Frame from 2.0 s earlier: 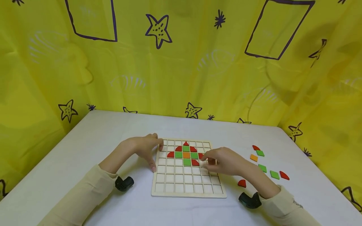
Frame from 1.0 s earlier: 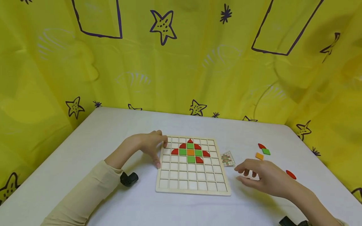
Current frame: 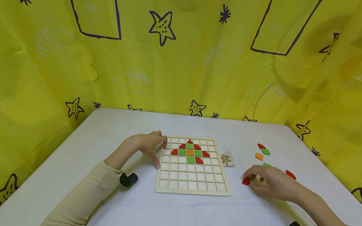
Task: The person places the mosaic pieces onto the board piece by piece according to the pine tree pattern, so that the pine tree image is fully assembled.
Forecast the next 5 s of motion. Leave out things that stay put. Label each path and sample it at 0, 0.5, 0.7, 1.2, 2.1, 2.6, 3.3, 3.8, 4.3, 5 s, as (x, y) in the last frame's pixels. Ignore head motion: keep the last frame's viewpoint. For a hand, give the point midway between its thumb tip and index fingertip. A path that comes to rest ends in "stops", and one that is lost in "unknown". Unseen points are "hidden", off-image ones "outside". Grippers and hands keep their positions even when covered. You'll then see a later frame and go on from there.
red quarter-circle tile: (246, 181) (246, 181) (245, 178) (235, 171) (210, 163) (201, 160) (188, 159) (183, 160) stops
right hand: (249, 184) (249, 183) (249, 182) (239, 176) (214, 167) (205, 164) (192, 162) (187, 163) (188, 163) (209, 163)

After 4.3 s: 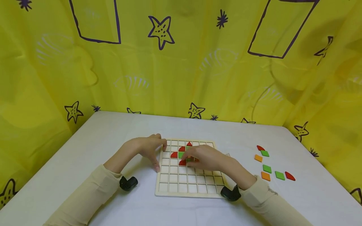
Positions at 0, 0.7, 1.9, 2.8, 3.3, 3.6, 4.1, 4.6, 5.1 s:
orange square tile: (259, 158) (259, 158) (259, 158) (259, 158) (258, 157) (258, 156) (255, 156) (250, 152) (240, 150)
right hand: (187, 165) (209, 165) (245, 146) (262, 155) (262, 159) (261, 159) (260, 159) (254, 155) (245, 153)

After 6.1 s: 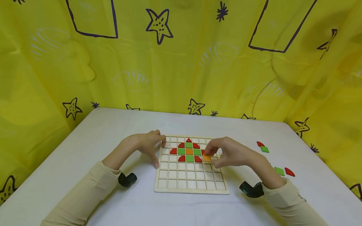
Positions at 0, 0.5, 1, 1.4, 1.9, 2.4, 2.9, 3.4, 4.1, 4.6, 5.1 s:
orange square tile: (207, 158) (196, 165) (190, 166) stops
right hand: (213, 160) (201, 167) (197, 170) (197, 170) (207, 162) (226, 156) (243, 156) (260, 162) (271, 168) stops

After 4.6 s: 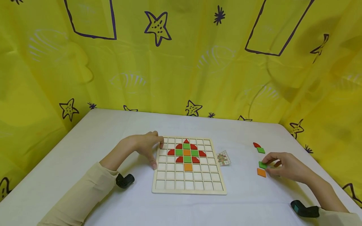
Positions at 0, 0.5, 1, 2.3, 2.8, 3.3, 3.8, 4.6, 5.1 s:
green square tile: (262, 164) (262, 165) (254, 160) (223, 160) (209, 164) (199, 167) stops
right hand: (267, 169) (266, 168) (260, 164) (230, 163) (215, 167) (204, 170) (201, 170) (215, 155) (231, 146)

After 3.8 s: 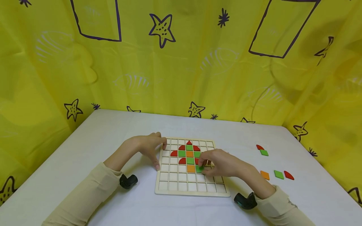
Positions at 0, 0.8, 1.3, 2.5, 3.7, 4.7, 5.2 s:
green square tile: (264, 153) (264, 153) (264, 153) (264, 153) (265, 152) (258, 148) (248, 144)
right hand: (204, 172) (218, 157) (234, 148) (265, 149) (268, 155) (262, 150) (252, 146)

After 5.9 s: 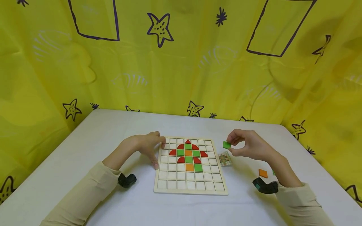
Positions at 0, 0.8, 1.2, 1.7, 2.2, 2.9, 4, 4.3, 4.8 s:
green square tile: (227, 145) (206, 151) (196, 154) (188, 163) (183, 167) stops
right hand: (232, 148) (211, 153) (201, 158) (191, 165) (187, 169) (186, 168) (222, 152) (233, 148) (244, 141)

